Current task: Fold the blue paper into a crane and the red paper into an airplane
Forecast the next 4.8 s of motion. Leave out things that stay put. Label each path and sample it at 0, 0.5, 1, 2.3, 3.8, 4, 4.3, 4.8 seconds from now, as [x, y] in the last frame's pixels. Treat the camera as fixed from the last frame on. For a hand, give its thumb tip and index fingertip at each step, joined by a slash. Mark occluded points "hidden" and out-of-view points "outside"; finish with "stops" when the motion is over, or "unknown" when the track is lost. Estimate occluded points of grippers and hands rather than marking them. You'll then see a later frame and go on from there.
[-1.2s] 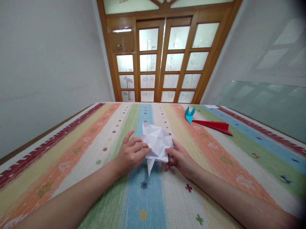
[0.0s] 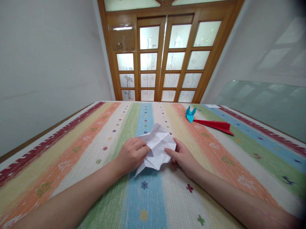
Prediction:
white origami paper: [156, 147] [161, 135] [157, 143] [152, 151] [151, 155] [153, 150] [154, 157] [153, 156]
left hand: [148, 152]/[150, 151] [138, 141]/[141, 141] [127, 131]/[129, 129] [136, 139]/[134, 136] [137, 145]/[140, 144] [152, 161]/[157, 158] [150, 163]/[154, 149] [145, 151]/[144, 139]
right hand: [165, 149]/[164, 142] [172, 140]/[172, 134] [175, 138]/[177, 130] [171, 150]/[165, 143] [169, 155]/[159, 154] [164, 164]/[157, 155] [163, 174]/[156, 151] [163, 175]/[156, 151]

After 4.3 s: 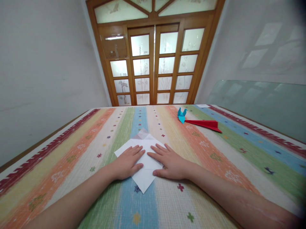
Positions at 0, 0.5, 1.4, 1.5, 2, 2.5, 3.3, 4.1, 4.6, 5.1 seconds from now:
white origami paper: [145, 159] [144, 159] [143, 158] [142, 158] [143, 156] [93, 122] [84, 131] stops
left hand: [143, 166]/[147, 152] [139, 154]/[138, 143] [138, 136]/[133, 136] [137, 139]/[130, 138] [131, 143]/[131, 140] [88, 134]/[87, 131] [125, 139]/[124, 133] [133, 132]/[129, 129] [135, 133]/[132, 130] [135, 133]/[133, 130]
right hand: [155, 175]/[148, 153] [155, 177]/[148, 154] [155, 164]/[150, 151] [155, 160]/[152, 149] [162, 143]/[158, 138] [166, 138]/[163, 136] [163, 143]/[160, 140] [175, 124]/[178, 120] [182, 115]/[185, 113] [181, 112]/[182, 112]

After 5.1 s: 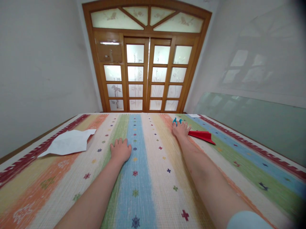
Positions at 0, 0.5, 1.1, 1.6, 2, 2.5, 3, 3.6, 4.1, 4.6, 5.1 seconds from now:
blue paper crane: [177, 122] [173, 121] [152, 149] [155, 156] [154, 162] [152, 161] [152, 163] [153, 161] [148, 165] [147, 159] [147, 163]
left hand: [130, 145]/[127, 140] [130, 145]/[127, 140] [135, 137]/[138, 135] [157, 155]/[166, 149] [158, 154]/[162, 152] [156, 154]/[158, 156] [156, 156]/[160, 157] [156, 153]/[151, 155] [147, 148]/[145, 149] [147, 148]/[148, 150] [143, 149]/[148, 150]
right hand: [176, 123]/[177, 122] [173, 124]/[174, 120] [158, 156]/[154, 146] [158, 161]/[151, 151] [157, 164]/[150, 154] [157, 163]/[149, 154] [156, 164]/[149, 155] [157, 164]/[150, 155] [162, 159]/[158, 157] [163, 154]/[159, 145] [171, 145]/[168, 145]

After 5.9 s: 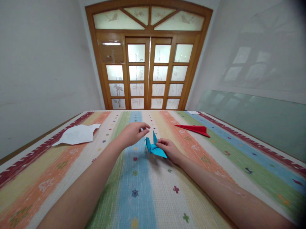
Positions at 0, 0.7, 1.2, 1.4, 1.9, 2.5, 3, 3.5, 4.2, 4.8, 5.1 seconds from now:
blue paper crane: [154, 148] [156, 147] [156, 148] [156, 149] [156, 150] [153, 148] [150, 149] [155, 141] stops
left hand: [148, 131]/[150, 129] [150, 138]/[153, 135] [151, 139]/[154, 138] [150, 141]/[154, 139] [153, 139]/[152, 142] [150, 137]/[149, 140] [148, 138]/[150, 139] [143, 134]/[144, 134] [141, 134]/[142, 135] [151, 134]/[148, 136] [153, 135]/[151, 135]
right hand: [156, 143]/[156, 146] [158, 144]/[157, 147] [158, 147]/[158, 150] [158, 147]/[158, 150] [157, 149]/[157, 151] [155, 144]/[154, 145] [155, 145]/[155, 147] [161, 137]/[162, 139] [165, 135]/[165, 137] [163, 137]/[163, 138] [161, 140]/[160, 139]

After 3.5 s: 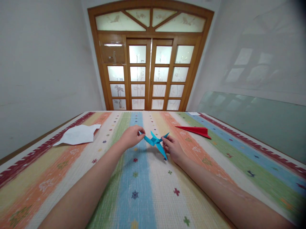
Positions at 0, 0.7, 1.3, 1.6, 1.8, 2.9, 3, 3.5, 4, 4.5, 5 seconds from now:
left hand: [144, 135]/[144, 135] [141, 135]/[142, 135] [151, 135]/[149, 136] [153, 136]/[151, 136] [153, 137]/[152, 138] [154, 138]/[156, 138] [155, 138]/[156, 139] [155, 139]/[155, 141] [153, 140]/[154, 143] [154, 139]/[155, 141] [149, 135]/[153, 133]

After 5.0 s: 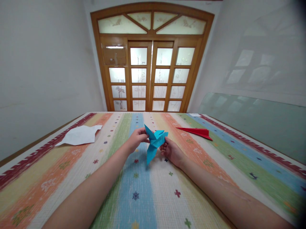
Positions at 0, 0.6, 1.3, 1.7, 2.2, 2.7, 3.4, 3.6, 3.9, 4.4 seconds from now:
blue paper crane: [155, 141] [154, 140] [154, 141] [156, 138] [150, 148] [147, 158] stops
left hand: [150, 136]/[153, 134] [142, 135]/[145, 138] [140, 140]/[139, 143] [142, 146]/[141, 149] [142, 163]/[145, 163] [146, 158]/[144, 159] [142, 160]/[142, 154] [142, 162]/[142, 154] [142, 162]/[140, 157] [139, 155]/[134, 157]
right hand: [165, 137]/[161, 142] [160, 145]/[159, 142] [160, 146]/[159, 143] [160, 144]/[160, 143] [159, 151]/[158, 149] [156, 163]/[150, 163] [156, 167]/[149, 166] [157, 161]/[152, 162] [157, 158]/[152, 160] [156, 156]/[152, 158]

